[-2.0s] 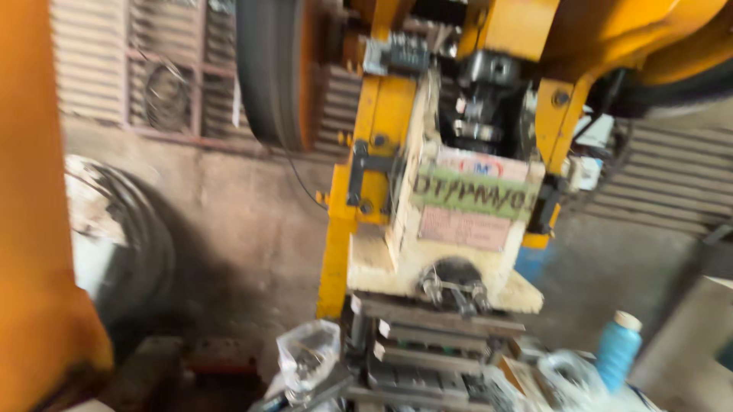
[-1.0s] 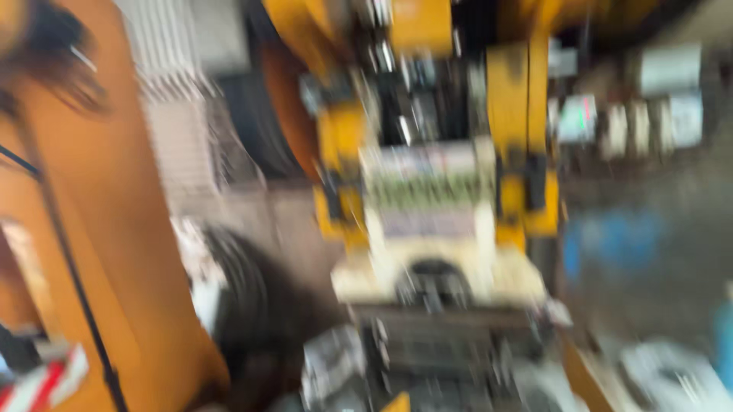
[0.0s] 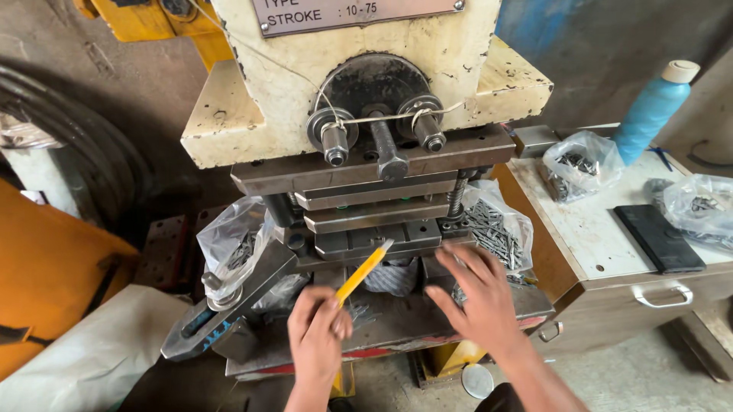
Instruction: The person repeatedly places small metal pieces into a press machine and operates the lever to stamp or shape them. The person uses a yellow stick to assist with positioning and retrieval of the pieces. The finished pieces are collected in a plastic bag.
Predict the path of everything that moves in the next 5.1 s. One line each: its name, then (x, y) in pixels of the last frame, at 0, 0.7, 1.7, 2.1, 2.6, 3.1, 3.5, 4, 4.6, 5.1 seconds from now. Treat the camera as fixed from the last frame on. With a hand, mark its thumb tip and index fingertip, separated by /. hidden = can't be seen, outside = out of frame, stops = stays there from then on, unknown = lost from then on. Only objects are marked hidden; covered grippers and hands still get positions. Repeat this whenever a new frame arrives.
yellow stick with metal tip: (362, 272) (311, 315) (338, 238) (343, 236) (345, 277) (332, 298) (338, 295) stops
left hand: (332, 300)/(334, 303) (281, 342)/(282, 332) (324, 245)/(326, 243) (335, 236)/(334, 238) (317, 302)/(317, 299) (304, 322)/(304, 320) (311, 321)/(313, 317) (315, 319)/(318, 316) stops
right hand: (432, 292)/(442, 261) (470, 255)/(468, 249) (439, 315)/(441, 300) (437, 318)/(439, 302) (444, 302)/(445, 291) (392, 256)/(406, 214) (419, 239)/(416, 233) (417, 248)/(426, 218) (400, 231)/(417, 196) (399, 236)/(417, 199)

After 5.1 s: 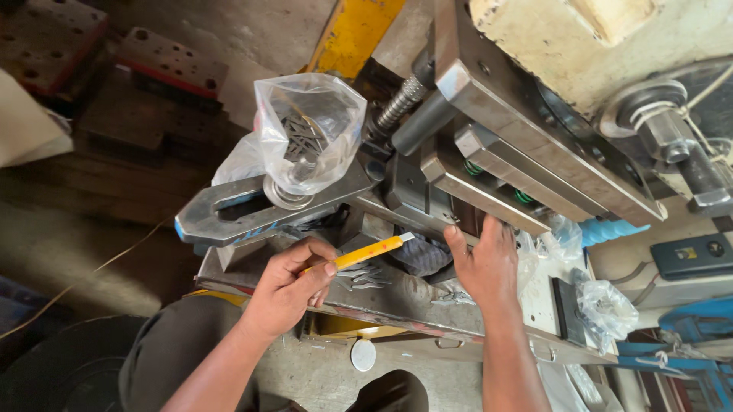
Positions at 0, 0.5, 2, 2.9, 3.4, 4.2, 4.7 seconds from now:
left hand: (332, 268)/(334, 268) (316, 274)/(318, 268) (339, 274)/(343, 273) (349, 273)/(351, 273) stops
right hand: (448, 229)/(482, 204) (440, 238)/(475, 203) (468, 235)/(477, 217) (452, 211)/(473, 183) (450, 214)/(483, 191) (458, 215)/(486, 190) (460, 208)/(481, 181)

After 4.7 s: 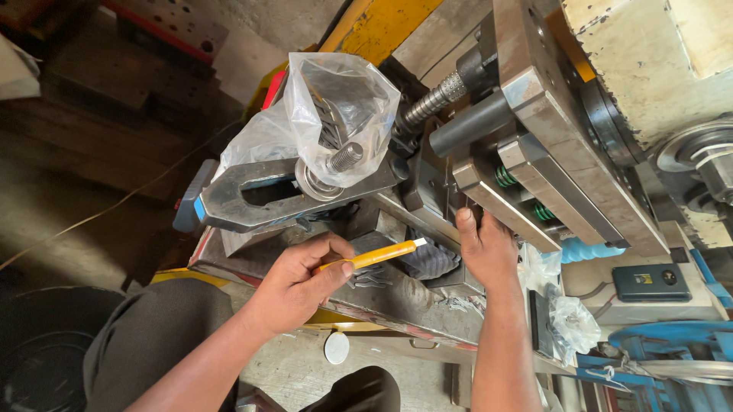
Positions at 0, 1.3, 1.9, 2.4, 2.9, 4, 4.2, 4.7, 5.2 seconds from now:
yellow stick with metal tip: (380, 254) (379, 254) (377, 238) (410, 187) (388, 199) (420, 205) (406, 195) (339, 289) (337, 296)
left hand: (349, 269)/(352, 268) (349, 267)/(351, 265) (339, 247)/(341, 247) (391, 185)/(394, 185) (361, 218)/(363, 215) (397, 224)/(399, 220) (380, 223)/(381, 221) (301, 292)/(299, 294) (303, 297)/(300, 296)
right hand: (464, 214)/(485, 190) (445, 231)/(492, 203) (415, 245)/(465, 195) (407, 224)/(431, 194) (408, 225)/(424, 180) (414, 225)/(448, 179) (410, 222)/(435, 178) (436, 221)/(442, 212) (387, 187)/(396, 153)

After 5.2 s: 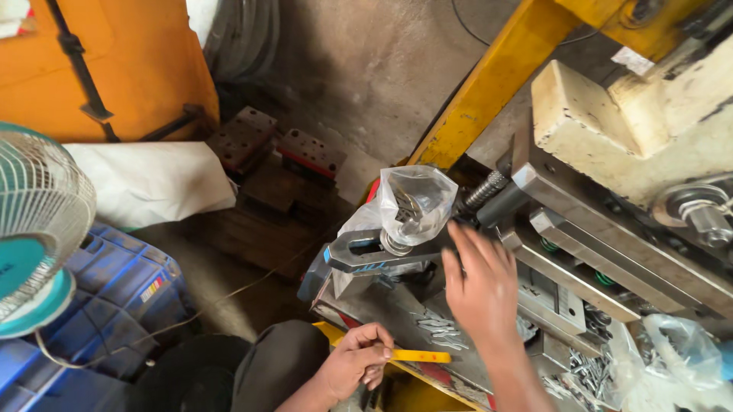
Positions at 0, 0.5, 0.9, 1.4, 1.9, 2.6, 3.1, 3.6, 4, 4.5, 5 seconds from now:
yellow stick with metal tip: (417, 356) (423, 368) (420, 365) (420, 365) (421, 367) (423, 368) (422, 367) (421, 367) (421, 395) (419, 405) (418, 404)
left hand: (388, 353)/(385, 352) (393, 363)/(392, 363) (392, 362)/(390, 363) (392, 363)/(391, 365) (392, 364)/(390, 366) (393, 365)/(391, 370) (392, 366)/(392, 368) (388, 366)/(387, 367) (393, 384)/(393, 384) (397, 395)/(396, 395) (396, 396)/(394, 396)
right hand: (448, 253)/(453, 228) (478, 291)/(501, 250) (478, 288)/(495, 254) (492, 283)/(494, 272) (470, 295)/(504, 249) (483, 294)/(517, 251) (492, 295)/(522, 255) (491, 294)/(525, 267) (464, 356)/(473, 340) (449, 361)/(449, 349) (473, 374)/(478, 369)

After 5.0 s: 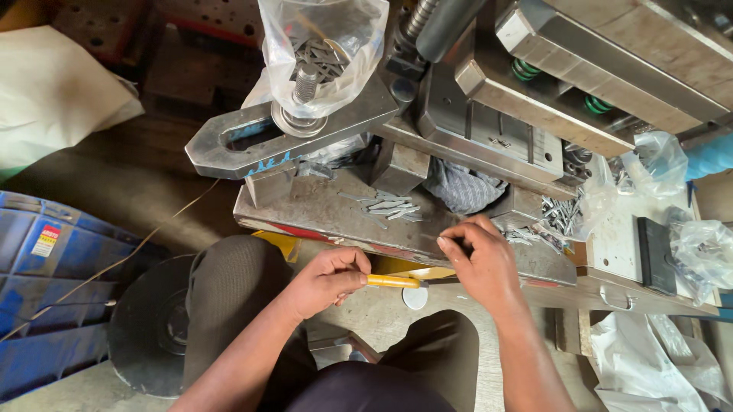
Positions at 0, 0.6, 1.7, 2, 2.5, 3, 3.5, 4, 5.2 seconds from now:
yellow stick with metal tip: (389, 280) (392, 276) (395, 276) (395, 275) (396, 275) (397, 275) (391, 235) (451, 114) (451, 96)
left hand: (365, 279)/(364, 279) (368, 274)/(366, 275) (370, 277)/(369, 277) (370, 277)/(370, 277) (370, 277)/(370, 276) (370, 277)/(370, 278) (353, 244)/(352, 249) (430, 122)/(431, 121) (439, 93)/(440, 96)
right hand: (441, 241)/(446, 234) (476, 229)/(477, 219) (470, 131)/(497, 103) (470, 130)/(491, 92) (474, 128)/(488, 91) (472, 137)/(502, 88) (475, 148)/(507, 100) (453, 151)/(484, 98) (454, 140)/(485, 89)

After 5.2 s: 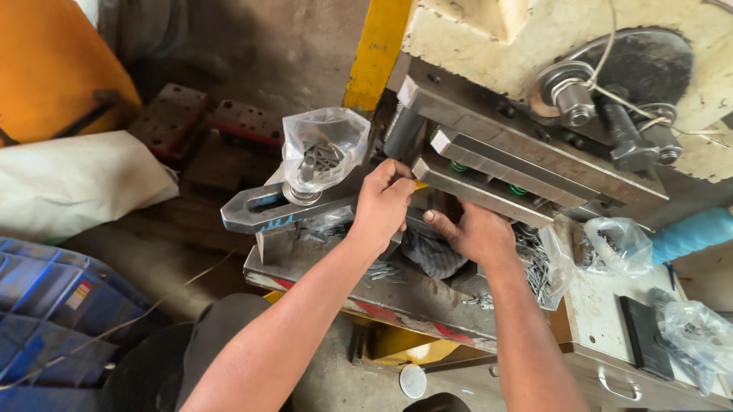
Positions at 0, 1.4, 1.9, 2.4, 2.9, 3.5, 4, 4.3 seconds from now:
yellow stick with metal tip: (419, 184) (392, 215) (424, 182) (431, 181) (421, 171) (417, 172) (409, 181) (407, 187)
left hand: (410, 182)/(411, 184) (376, 235)/(379, 237) (419, 195)/(421, 193) (426, 190)/(428, 190) (422, 186)/(423, 187) (411, 186)/(414, 185) (398, 198)/(401, 194) (394, 202)/(397, 199)
right hand: (425, 218)/(449, 181) (443, 222)/(472, 186) (452, 225)/(463, 185) (453, 224)/(466, 180) (447, 218)/(466, 182) (443, 220)/(464, 182) (439, 220)/(465, 177) (440, 221)/(469, 185)

